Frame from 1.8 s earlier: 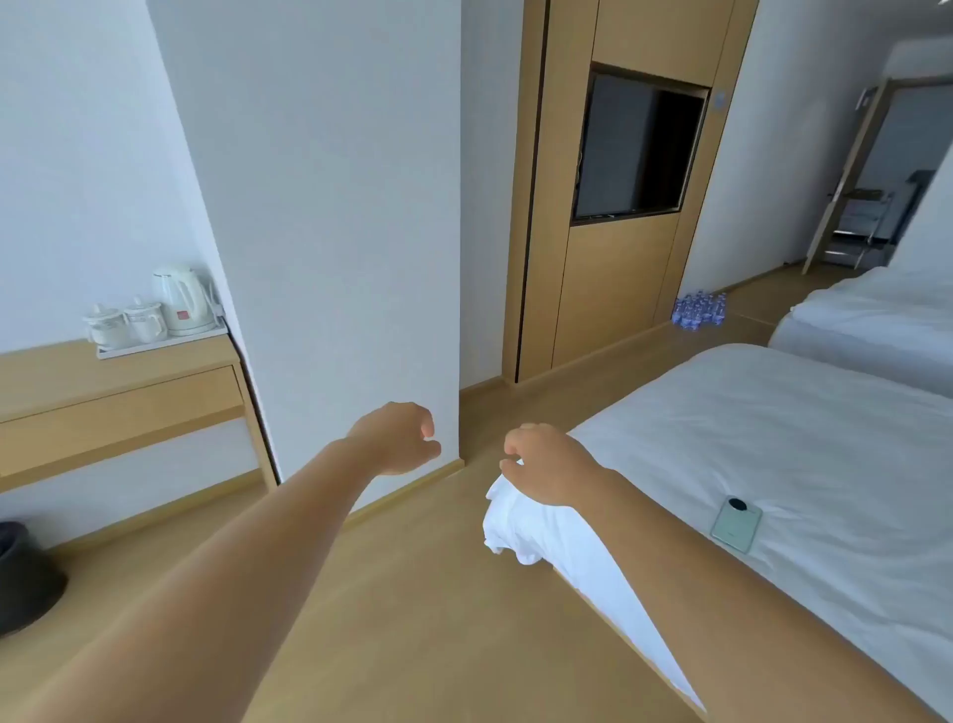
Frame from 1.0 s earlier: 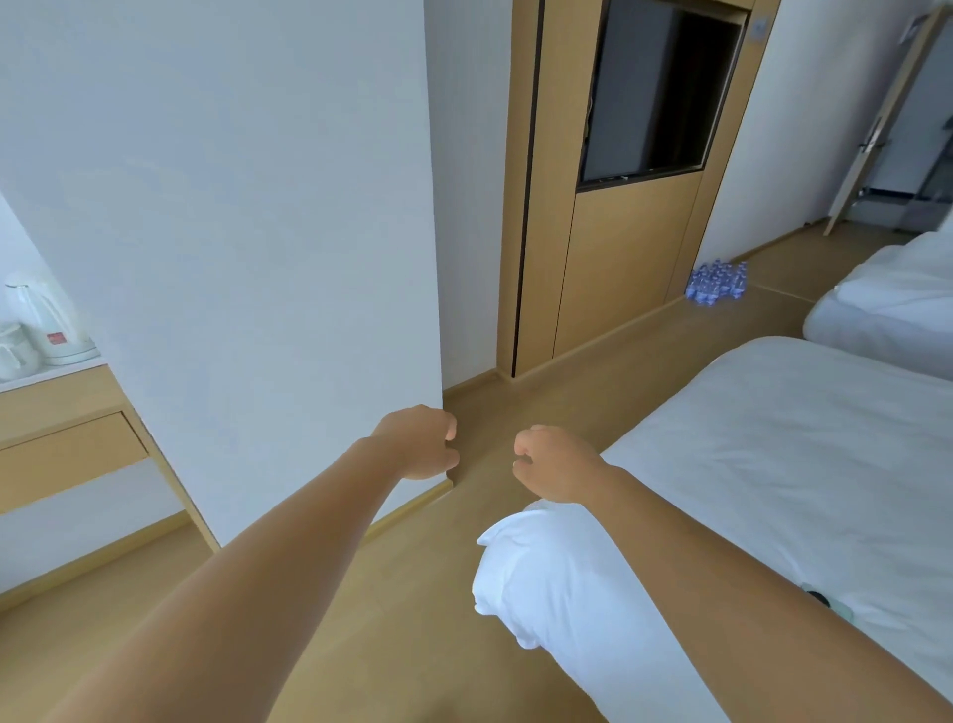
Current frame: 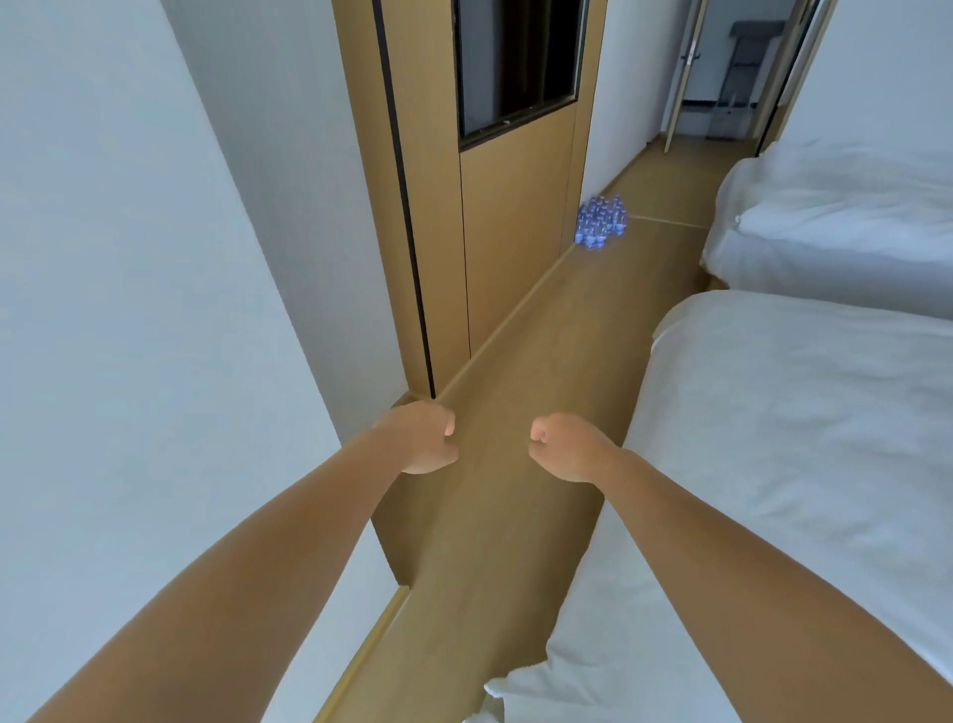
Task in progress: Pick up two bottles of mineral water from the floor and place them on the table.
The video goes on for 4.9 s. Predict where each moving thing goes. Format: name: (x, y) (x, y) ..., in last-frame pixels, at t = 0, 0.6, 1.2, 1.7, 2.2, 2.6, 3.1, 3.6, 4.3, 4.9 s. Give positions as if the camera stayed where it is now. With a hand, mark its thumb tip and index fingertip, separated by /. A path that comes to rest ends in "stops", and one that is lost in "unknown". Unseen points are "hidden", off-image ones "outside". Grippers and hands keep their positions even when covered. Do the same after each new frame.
left hand: (448, 441)/(450, 422) (517, 307)/(516, 305) (526, 236)/(526, 240) (561, 207)/(560, 211) (592, 181)/(592, 183) (594, 154)/(594, 155) (602, 153)/(601, 156) (622, 141)/(621, 141) (612, 151)/(612, 150) (602, 211)/(591, 212)
right hand: (539, 439)/(542, 446) (557, 318)/(556, 329) (557, 245)/(556, 252) (589, 213)/(589, 219) (621, 182)/(620, 188) (615, 161)/(613, 167) (622, 155)/(620, 160) (647, 138)/(645, 143) (629, 149)/(628, 153) (610, 204)/(612, 206)

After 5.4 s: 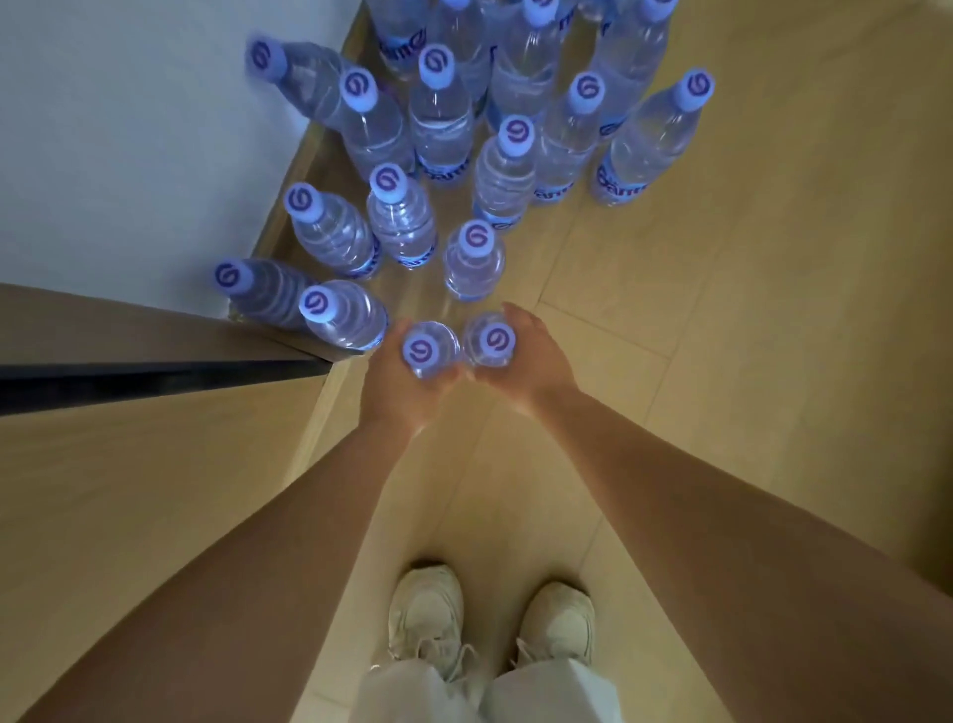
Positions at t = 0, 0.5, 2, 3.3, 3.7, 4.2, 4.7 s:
clear water bottle with purple cap: (429, 349) (414, 402) hidden hidden hidden hidden hidden
clear water bottle with purple cap: (488, 340) (500, 392) hidden hidden hidden hidden hidden
left hand: (464, 370)/(427, 332) (447, 439)/(407, 367) unknown
right hand: (469, 368)/(498, 305) (475, 423)/(504, 354) unknown

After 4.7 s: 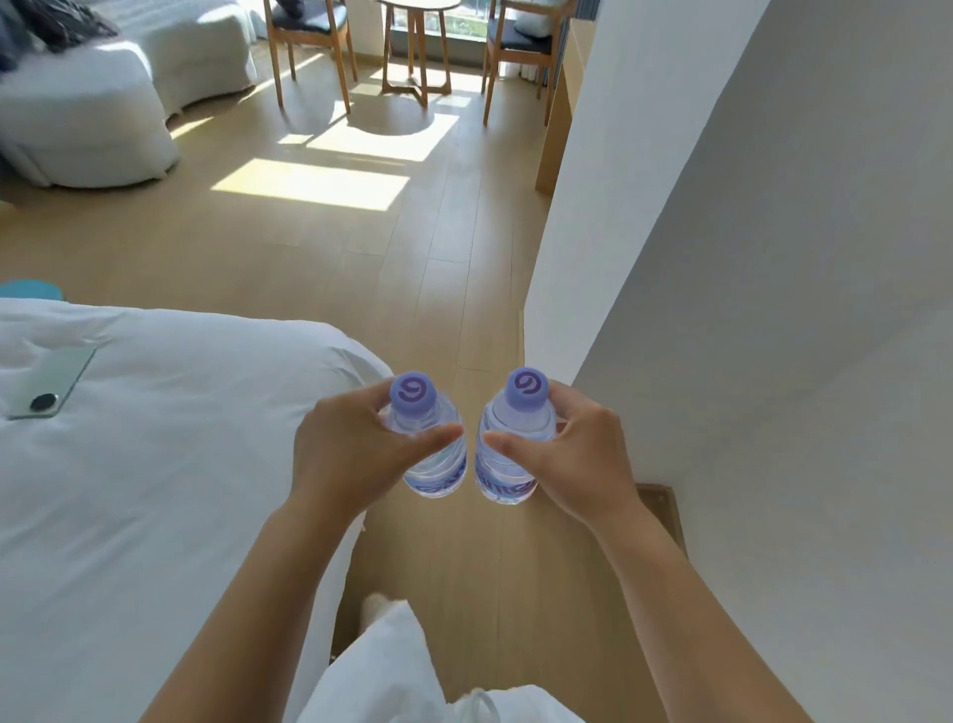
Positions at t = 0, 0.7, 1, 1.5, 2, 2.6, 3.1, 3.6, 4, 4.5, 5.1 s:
clear water bottle with purple cap: (426, 437) (433, 162) (450, 118) (481, 42) (488, 14) outside outside (653, 7) (673, 11) (672, 12) hidden
clear water bottle with purple cap: (514, 438) (485, 187) (492, 143) (514, 70) (519, 34) (559, 13) (625, 13) (670, 19) (694, 16) (689, 20) hidden
left hand: (461, 419)/(427, 400) (450, 138)/(443, 152) (466, 102)/(459, 111) (493, 35)/(485, 36) (498, 12)/(495, 8) outside outside (658, 7)/(668, 3) (679, 8)/(686, 7) (670, 12)/(683, 3) (599, 30)/(612, 32)
right hand: (485, 434)/(504, 395) (469, 172)/(486, 164) (478, 128)/(493, 123) (502, 58)/(513, 53) (511, 27)/(521, 23) (555, 6)/(563, 6) (622, 6)/(630, 8) (668, 18)/(675, 16) (695, 16)/(701, 12) (687, 15)/(701, 24) (585, 24)/(590, 36)

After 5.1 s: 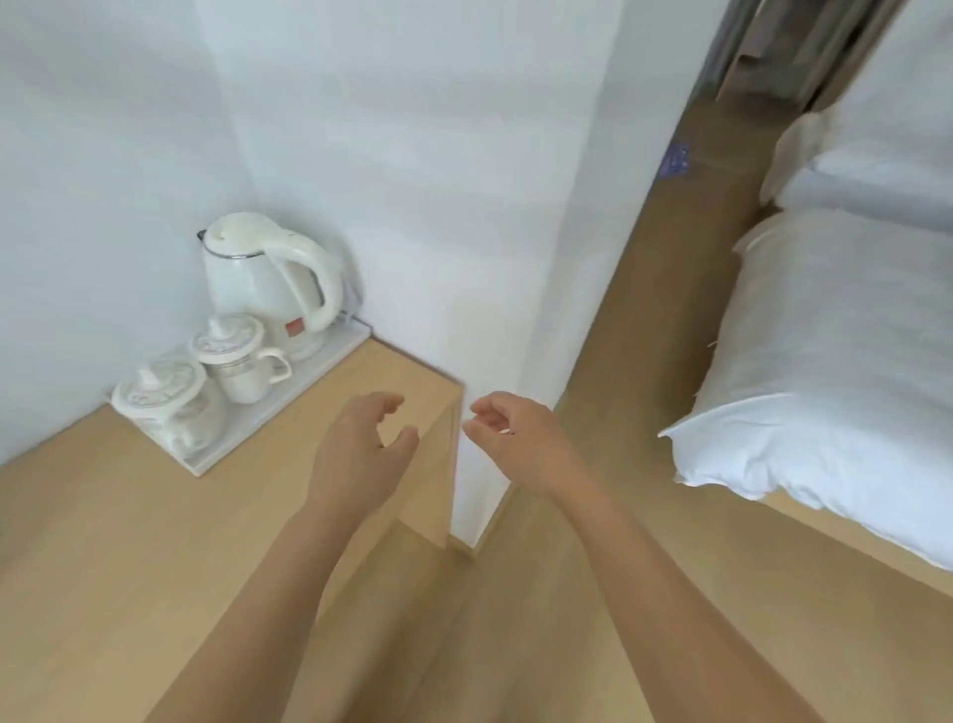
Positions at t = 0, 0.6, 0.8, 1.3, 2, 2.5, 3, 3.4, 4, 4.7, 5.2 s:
left hand: (409, 422)/(399, 390) (719, 395)/(704, 377) (724, 345)/(713, 331) (739, 251)/(729, 252) (800, 184)/(787, 185) (789, 163)/(778, 164) (771, 119)/(763, 121) (767, 119)/(759, 122) (778, 95)/(769, 99) (756, 77)/(749, 81) (748, 76)/(741, 80)
right hand: (463, 419)/(462, 405) (741, 421)/(737, 422) (753, 377)/(752, 371) (761, 277)/(765, 272) (812, 210)/(812, 206) (799, 177)/(798, 175) (785, 134)/(786, 134) (782, 123)/(782, 125) (787, 105)/(786, 106) (771, 82)/(770, 85) (762, 79)/(760, 83)

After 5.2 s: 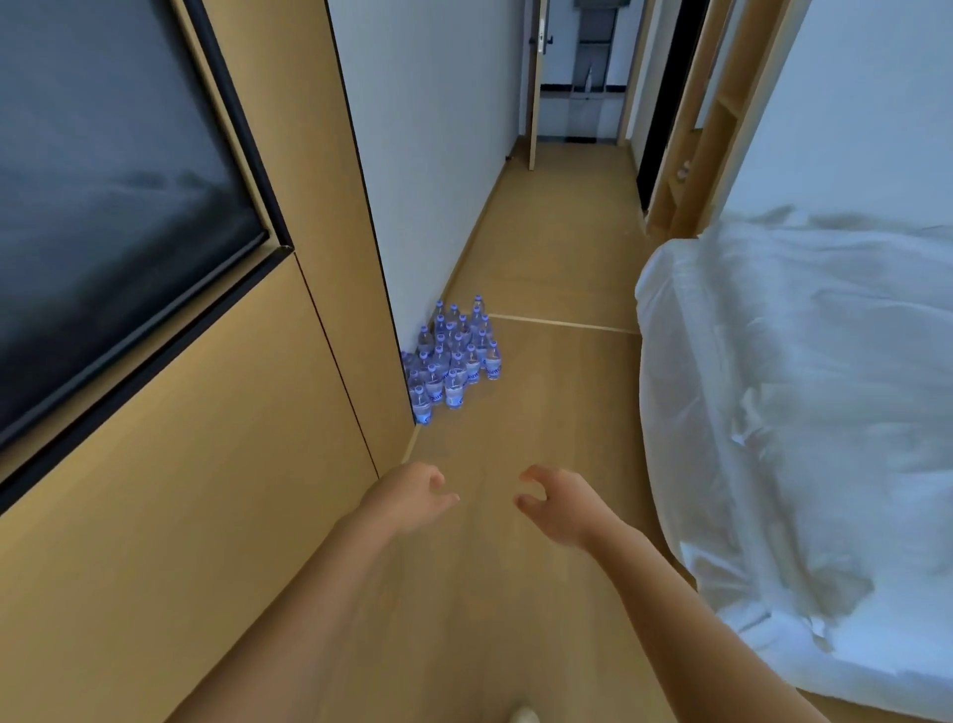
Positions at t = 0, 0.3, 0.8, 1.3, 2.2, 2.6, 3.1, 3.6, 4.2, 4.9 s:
clear water bottle with purple cap: (421, 404) (421, 404) (421, 404) (421, 404) (421, 404) (420, 401) (441, 363) (430, 300) (413, 344) (484, 617)
clear water bottle with purple cap: (454, 389) (454, 389) (454, 389) (454, 389) (454, 389) (454, 388) (466, 355) (454, 298) (407, 337) (389, 567)
left hand: (455, 492)/(440, 487) (467, 397)/(455, 398) (449, 318)/(439, 320) (437, 292)/(430, 292) (433, 390)/(419, 403) (427, 395)/(414, 407) (451, 359)/(437, 367) (437, 295)/(429, 307) (421, 333)/(401, 352) (467, 593)/(496, 640)
right hand: (517, 492)/(521, 474) (511, 398)/(512, 388) (481, 315)/(484, 314) (471, 284)/(474, 283) (457, 379)/(461, 372) (452, 390)/(452, 381) (462, 356)/(464, 347) (453, 299)/(446, 290) (419, 337)/(381, 333) (409, 561)/(378, 569)

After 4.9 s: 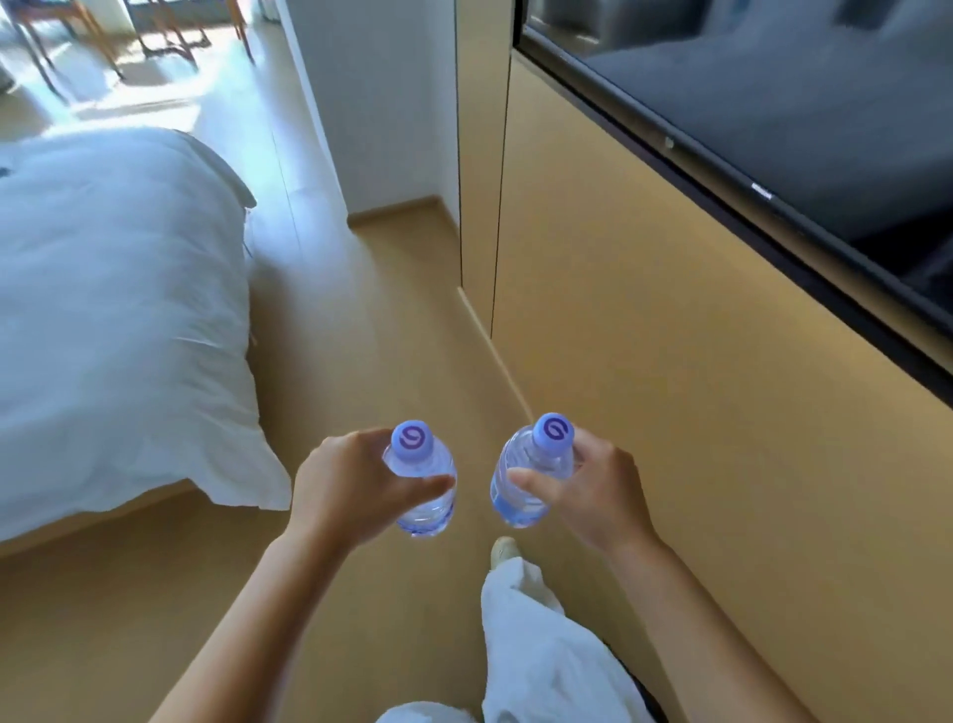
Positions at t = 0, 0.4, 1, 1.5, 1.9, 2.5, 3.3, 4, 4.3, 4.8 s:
clear water bottle with purple cap: (420, 479) (401, 304) (314, 182) (260, 104) (263, 50) (223, 13) outside outside outside outside
clear water bottle with purple cap: (532, 471) (488, 284) (378, 175) (315, 105) (307, 54) (257, 16) outside outside outside outside
left hand: (442, 479)/(404, 476) (419, 302)/(400, 302) (328, 169)/(309, 183) (268, 91)/(259, 107) (270, 42)/(262, 52) outside/(221, 15) outside outside outside outside
right hand: (513, 474)/(536, 457) (472, 287)/(481, 269) (362, 173)/(376, 169) (301, 100)/(312, 98) (294, 50)/(301, 49) (244, 11)/(253, 13) outside outside outside outside

